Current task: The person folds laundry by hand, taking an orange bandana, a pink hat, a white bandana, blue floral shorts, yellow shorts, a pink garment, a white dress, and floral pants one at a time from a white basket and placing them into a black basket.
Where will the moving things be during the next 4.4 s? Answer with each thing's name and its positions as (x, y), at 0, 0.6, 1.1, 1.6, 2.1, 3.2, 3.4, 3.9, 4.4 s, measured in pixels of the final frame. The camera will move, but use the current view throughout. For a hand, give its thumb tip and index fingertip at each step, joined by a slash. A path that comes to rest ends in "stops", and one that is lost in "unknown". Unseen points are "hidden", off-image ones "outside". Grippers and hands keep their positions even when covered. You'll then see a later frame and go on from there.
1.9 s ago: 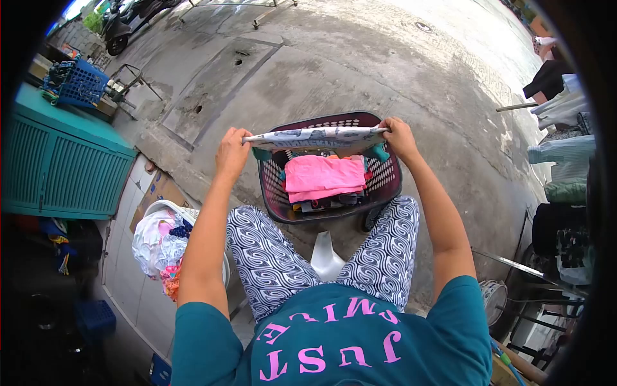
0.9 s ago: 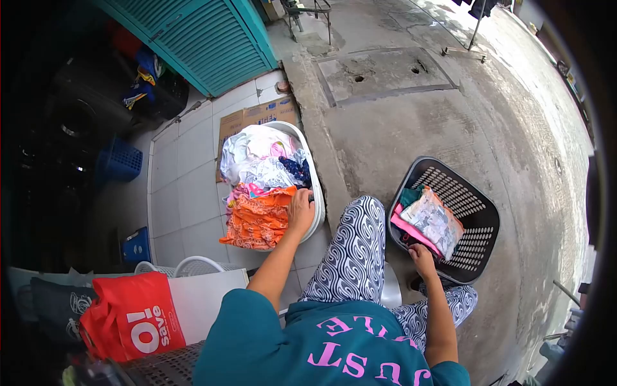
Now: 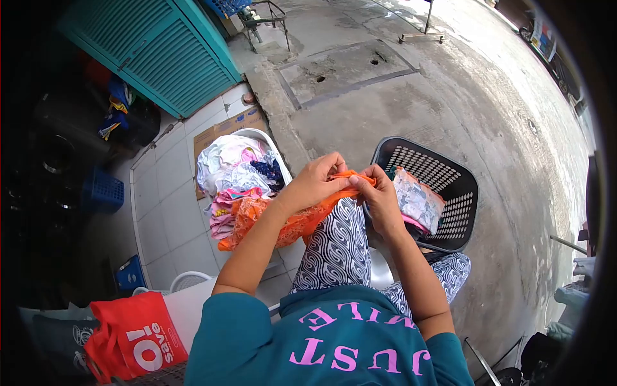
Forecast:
orange bandana: (301, 214) (314, 192) (318, 145) (404, 162) (399, 174) (403, 259) (390, 261) (384, 261) (395, 245)
left hand: (346, 180)/(340, 171) (309, 210)/(314, 191) (251, 94)/(247, 85) (303, 160)/(305, 159) (265, 115)/(267, 116) (302, 285)/(297, 289) (313, 250)/(310, 253) (324, 215)/(320, 214) (326, 178)/(331, 168)
right hand: (354, 176)/(358, 179) (389, 148)/(383, 136) (469, 93)/(464, 97) (461, 223)/(457, 221) (512, 197)/(510, 200) (454, 323)/(451, 327) (451, 307)/(449, 313) (448, 264)/(456, 262) (475, 240)/(475, 230)

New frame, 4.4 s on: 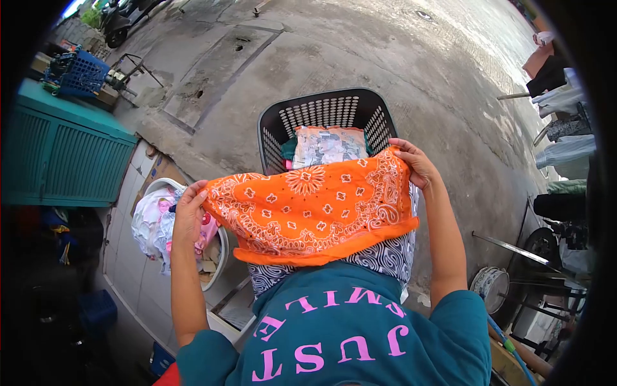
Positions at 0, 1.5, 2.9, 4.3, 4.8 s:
orange bandana: (308, 207) (255, 158) (272, 174) (330, 147) (330, 147)
left hand: (204, 192)/(205, 181) (115, 158)/(119, 152) (227, 149)/(246, 138) (257, 193)/(253, 182) (256, 190)/(251, 181)
right hand: (396, 150)/(390, 141) (394, 74)/(391, 73) (319, 155)/(306, 130) (341, 200)/(274, 168) unknown

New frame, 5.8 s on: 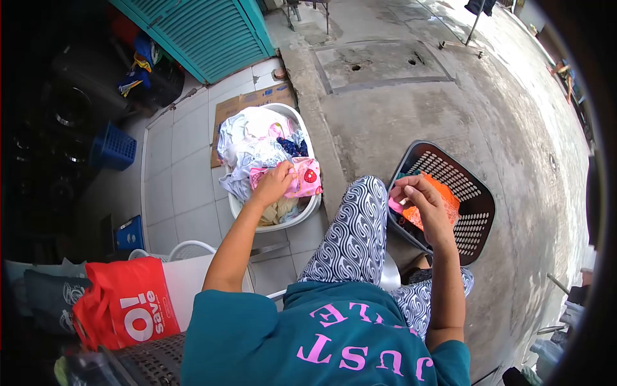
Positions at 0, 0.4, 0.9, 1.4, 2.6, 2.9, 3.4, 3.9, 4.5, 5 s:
pink donut-print hat: (289, 179) (430, 208) (525, 206) (396, 220) (471, 117) (468, 166) (378, 210) (355, 227) (428, 180) (445, 184)
left hand: (294, 174)/(290, 169) (317, 114)/(324, 91) (291, 94)/(293, 81) (304, 203)/(307, 202) (367, 49)/(359, 46) (349, 104)/(347, 86) (314, 124)/(332, 135) (325, 219)/(329, 220) (389, 137)/(403, 125) (423, 146)/(426, 139)
right hand: (409, 187)/(397, 184) (407, 171)/(403, 162) (488, 178)/(487, 171) (415, 242)/(415, 238) (542, 151)/(542, 150) (541, 201)/(543, 198) (469, 171)/(450, 167) (398, 245)/(395, 242) (497, 230)/(498, 217) (502, 233)/(505, 224)

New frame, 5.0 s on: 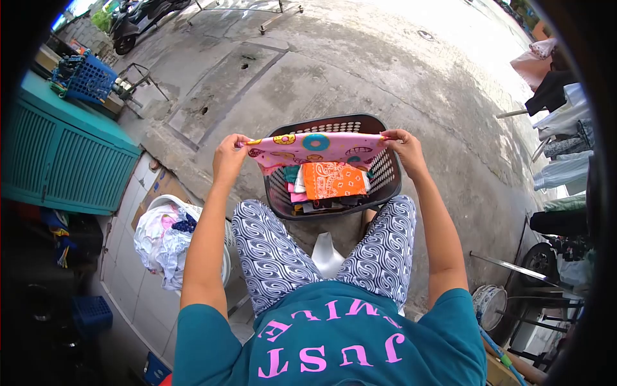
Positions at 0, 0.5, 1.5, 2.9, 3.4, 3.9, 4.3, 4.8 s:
pink donut-print hat: (316, 148) (327, 178) stops
left hand: (248, 149)/(247, 140) (273, 190)/(274, 186) (258, 202)/(253, 201) (259, 202)/(252, 200) (248, 263)/(246, 265) (182, 258)/(170, 254) (169, 255)/(166, 255) (100, 249)/(97, 235)
right hand: (386, 143)/(384, 133) (388, 185)/(387, 179) (388, 190)/(389, 188) (388, 189)/(389, 188) (389, 189)/(390, 188) (375, 175)/(370, 169) (352, 179)/(348, 176) (172, 242)/(165, 235)

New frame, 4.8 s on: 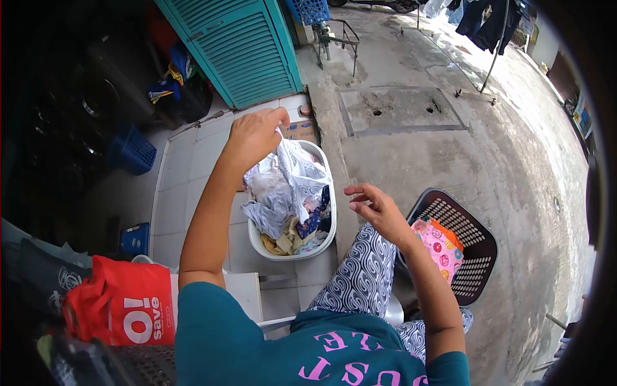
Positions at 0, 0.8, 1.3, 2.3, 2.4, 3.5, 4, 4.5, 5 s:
white paisley bandana: (297, 174) (401, 176) (474, 240) (409, 306) (412, 305) (471, 258) (500, 207) (501, 202) (474, 272)
left hand: (273, 135)/(283, 122) (350, 82)/(351, 70) (367, 217)/(373, 216) (388, 254)/(382, 247) (389, 255)/(383, 249) (439, 172)/(444, 169) (461, 142)/(467, 129) (429, 153)/(432, 150) (406, 180)/(395, 169)
right hand: (354, 205)/(351, 192) (520, 170)/(515, 174) (516, 327)/(516, 324) (461, 329)/(462, 331) (461, 330)/(463, 334) (521, 309)/(525, 298) (542, 278)/(548, 264) (523, 285)/(525, 280) (524, 332)/(529, 330)

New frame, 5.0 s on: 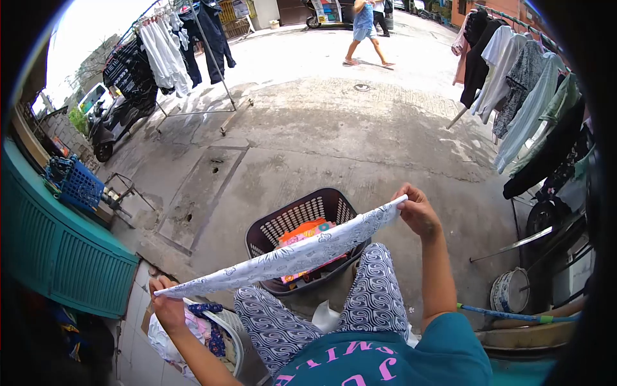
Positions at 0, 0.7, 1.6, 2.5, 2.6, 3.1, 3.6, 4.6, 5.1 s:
white paisley bandana: (287, 259) (290, 221) (289, 241) (299, 249) (299, 249) (299, 245) (295, 238) (289, 252) (289, 252)
navy blue floral shorts: (212, 328) (212, 328) (212, 328) (212, 328) (212, 328) (212, 328) (212, 328) (212, 328) (159, 318)
left hand: (163, 294)/(159, 292) (248, 234)/(245, 236) (248, 228)/(248, 225) (273, 301)/(269, 288) (262, 303)/(251, 290) (249, 288)/(238, 282) (242, 287)/(233, 281) (221, 333)/(214, 333) (147, 308)/(148, 297)
right hand: (398, 205)/(401, 198) (320, 215)/(323, 208) (315, 208)/(314, 204) (337, 261)/(339, 260) (337, 261)/(340, 260) (303, 250)/(302, 254) (271, 248)/(273, 240) (302, 279)/(301, 277) (237, 287)/(230, 275)

